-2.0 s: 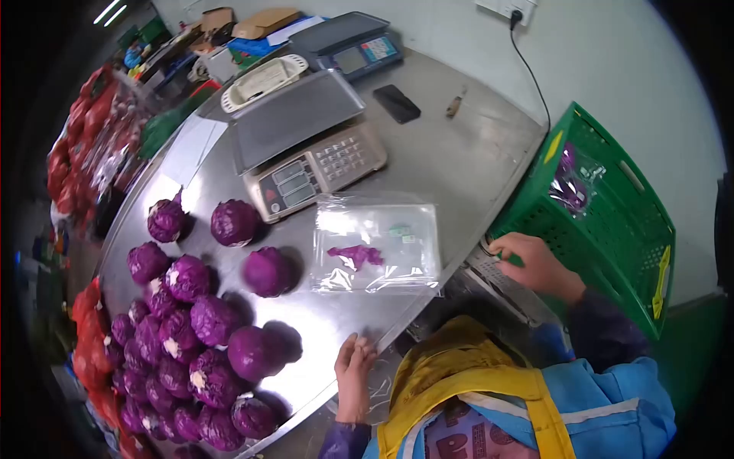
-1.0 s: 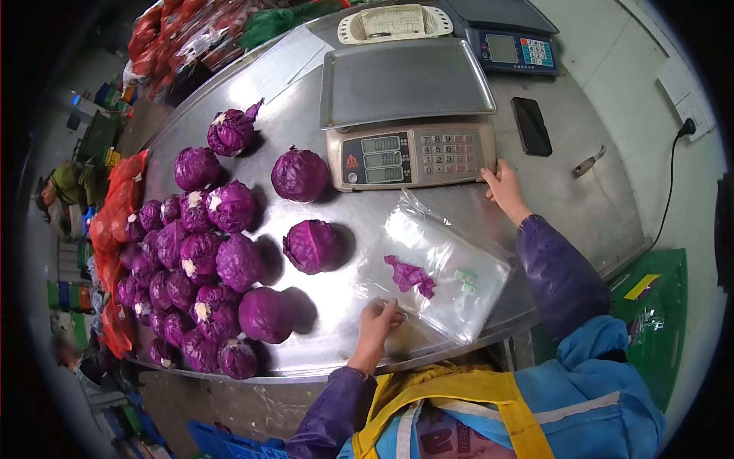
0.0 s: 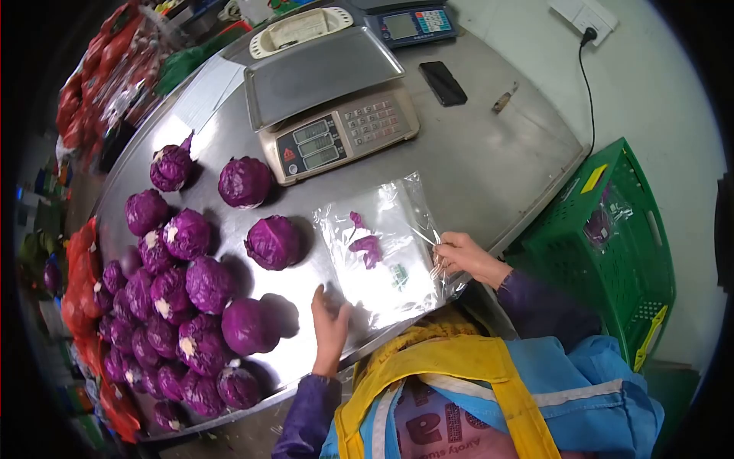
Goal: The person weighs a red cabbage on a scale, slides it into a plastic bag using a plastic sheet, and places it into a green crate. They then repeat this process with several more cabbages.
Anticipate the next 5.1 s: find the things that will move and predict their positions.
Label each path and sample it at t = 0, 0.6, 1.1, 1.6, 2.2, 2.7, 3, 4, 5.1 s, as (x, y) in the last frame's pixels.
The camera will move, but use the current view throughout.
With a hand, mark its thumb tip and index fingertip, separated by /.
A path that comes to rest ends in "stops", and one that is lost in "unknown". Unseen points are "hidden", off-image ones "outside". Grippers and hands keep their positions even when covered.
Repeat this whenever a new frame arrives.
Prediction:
stack of clear plastic bags: (381, 255) (382, 254) (385, 256) (405, 194) (408, 217) (393, 221) (393, 220) (398, 261) (366, 241)
left hand: (348, 305)/(321, 286) (358, 319)/(354, 320) (344, 304)/(342, 304) (319, 275)/(322, 269) (314, 220)/(298, 203) (376, 294)/(366, 285) (370, 290)/(365, 293) (356, 330)/(365, 325) (405, 292)/(407, 289)
right hand: (436, 248)/(436, 254) (424, 182)/(423, 186) (414, 222)/(417, 226) (472, 205)/(471, 203) (480, 200)/(476, 179) (470, 247)/(471, 237) (470, 247)/(475, 241) (485, 303)/(488, 304) (440, 281)/(436, 291)

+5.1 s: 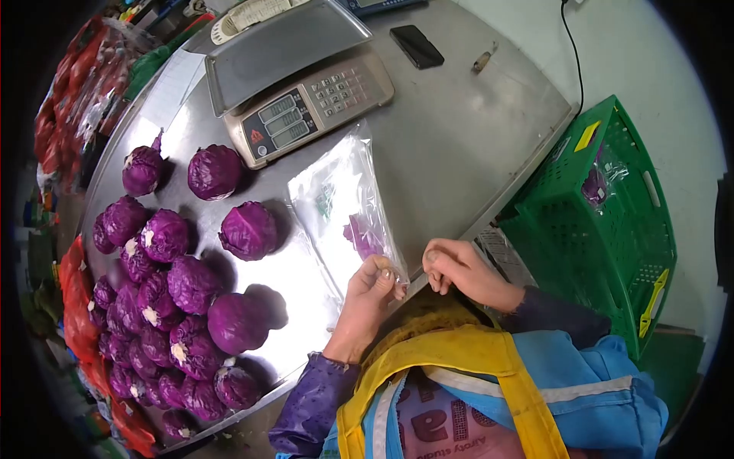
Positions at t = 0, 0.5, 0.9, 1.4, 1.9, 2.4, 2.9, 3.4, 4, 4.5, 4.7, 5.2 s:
stack of clear plastic bags: (344, 218) (343, 220) (341, 211) (334, 217) (335, 234) (338, 271) (321, 308) (325, 312) (325, 317) (325, 319) (322, 321) (329, 311)
left hand: (391, 270)/(393, 267) (400, 276)/(400, 277) (397, 278)/(397, 279) (380, 277)/(384, 289) (383, 302)/(388, 315) (361, 352)/(362, 353) (312, 368)/(312, 372) (308, 390)/(317, 390) (288, 394)/(280, 391) (289, 392)/(277, 382) (280, 399)/(273, 395) (316, 366)/(291, 355)
right hand: (429, 255)/(426, 266) (417, 273)/(420, 281) (427, 262)/(428, 269) (404, 287)/(410, 293) (387, 240)/(387, 218) (355, 245)/(338, 213) (358, 263)/(339, 230) (358, 264)/(336, 236) (358, 266)/(334, 242) (357, 266)/(334, 243) (358, 265)/(335, 241) (347, 249)/(340, 219)

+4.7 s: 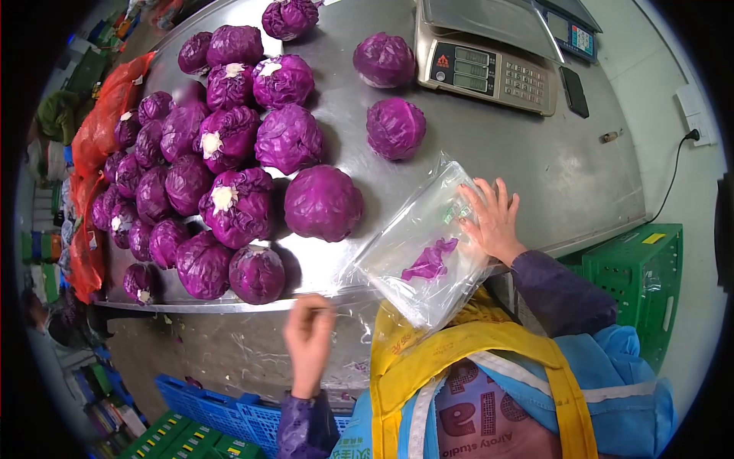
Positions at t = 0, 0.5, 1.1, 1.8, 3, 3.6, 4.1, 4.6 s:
stack of clear plastic bags: (424, 250) (426, 248) (455, 219) (465, 225) (259, 283) (548, 158) (561, 180) (580, 176)
single clear plastic bag: hidden hidden (468, 205) (471, 215) (466, 186) (465, 175) stops
left hand: (326, 311)/(324, 302) (374, 295)/(350, 271) (382, 250)/(369, 226) (403, 225)/(388, 204) (201, 302)/(206, 290) (519, 162)/(515, 160) (462, 169)/(454, 133) (418, 183)/(397, 164)
right hand: (466, 222)/(465, 189) (476, 201)/(489, 173) (529, 176)/(525, 177) (547, 203)/(536, 180) (504, 101)/(507, 93) (600, 193)/(593, 175) (595, 200)/(614, 201) (544, 171)/(555, 144)

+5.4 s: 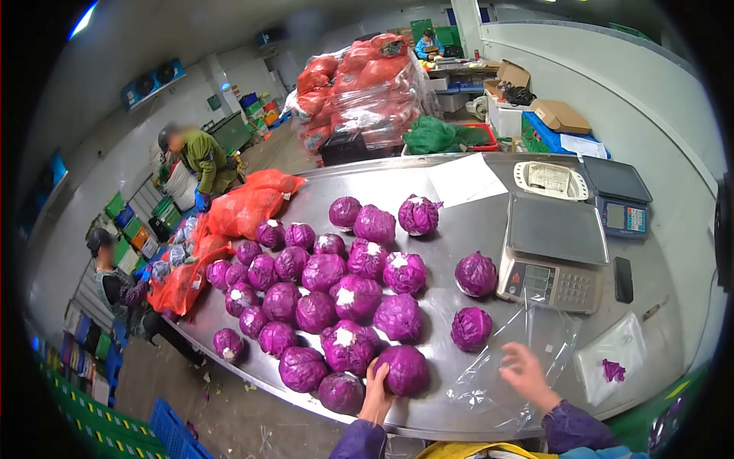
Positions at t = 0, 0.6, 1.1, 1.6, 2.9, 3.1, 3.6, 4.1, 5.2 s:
single clear plastic bag: (516, 361) (518, 359) (520, 357) (526, 353) (501, 389) (509, 400) (491, 420) (489, 443) (476, 426)
large smooth red cabbage: (401, 371) (551, 403) (545, 452) (528, 419) (511, 380) (508, 394) (503, 408) (501, 430) (470, 417)
left hand: (384, 364)/(381, 357) (487, 402)/(494, 387) (498, 376)/(503, 373) (524, 387)/(527, 384) (509, 343)/(513, 339) (502, 388)/(507, 375) outside/(461, 456) outside outside/(428, 458)
right hand: (504, 371)/(509, 345) (577, 397)/(558, 386) (551, 449)/(551, 434) (563, 406)/(541, 401) (553, 399)/(553, 413) (554, 416)/(559, 426) (550, 450)/(558, 455) outside (502, 438)/(505, 435)

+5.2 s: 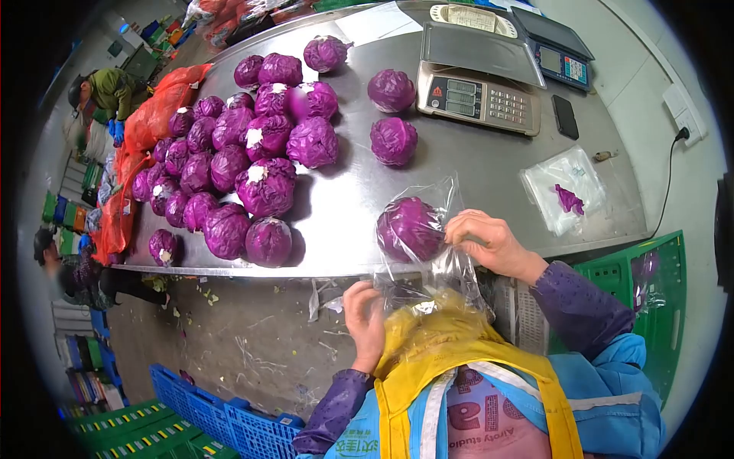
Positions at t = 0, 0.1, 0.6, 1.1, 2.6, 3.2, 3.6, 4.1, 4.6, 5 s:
single clear plastic bag: (424, 252) (425, 253) (438, 219) (437, 224) (663, 241) (651, 312) stops
large smooth red cabbage: (409, 229) (410, 230) (427, 223) (426, 222) (661, 245) (651, 312) stops
left hand: (380, 301)/(376, 295) (377, 300)/(373, 295) (349, 233)/(358, 238) (374, 225)/(376, 235) (671, 216)/(666, 226) (636, 262)/(632, 242) (619, 252)/(615, 235) (492, 207)/(489, 196) (293, 160)/(315, 166) (304, 153)/(320, 152)
right hand: (455, 249)/(458, 242) (455, 245)/(458, 241) (490, 230)/(490, 235) (476, 171)/(480, 168) (685, 258)/(667, 234) (659, 323)/(649, 328) (666, 345)/(659, 348) (655, 191)/(649, 189) (315, 137)/(329, 118) (320, 134)/(339, 108)

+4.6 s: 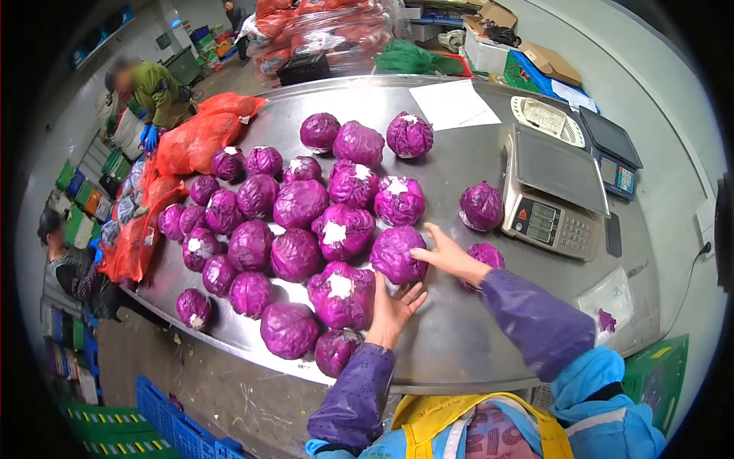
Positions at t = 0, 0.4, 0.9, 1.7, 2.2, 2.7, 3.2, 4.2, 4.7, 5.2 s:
stack of clear plastic bags: (604, 310) (604, 310) (604, 310) (611, 311) (536, 288) (507, 281) (516, 284) (533, 294) (540, 290) (513, 289)
wrinkled red cabbage: (399, 255) (426, 261) (585, 337) (609, 358) (601, 334) (608, 205) (602, 181) stops
left hand: (380, 271)/(394, 274) (407, 280)/(413, 271) (550, 318)/(545, 302) (590, 305)/(588, 296) (504, 287)/(501, 271) (460, 288)/(462, 273) (471, 306)/(470, 290) (512, 306)/(516, 297) (516, 294)/(519, 289) (470, 319)/(485, 318)
right hand: (411, 255)/(422, 229) (437, 273)/(448, 234) (603, 344)/(586, 332) (623, 367)/(611, 354) (624, 335)/(605, 327) (623, 207)/(613, 203) (605, 215)/(612, 206) (578, 313)/(571, 307) (579, 310)/(568, 306) (558, 326)/(555, 322)

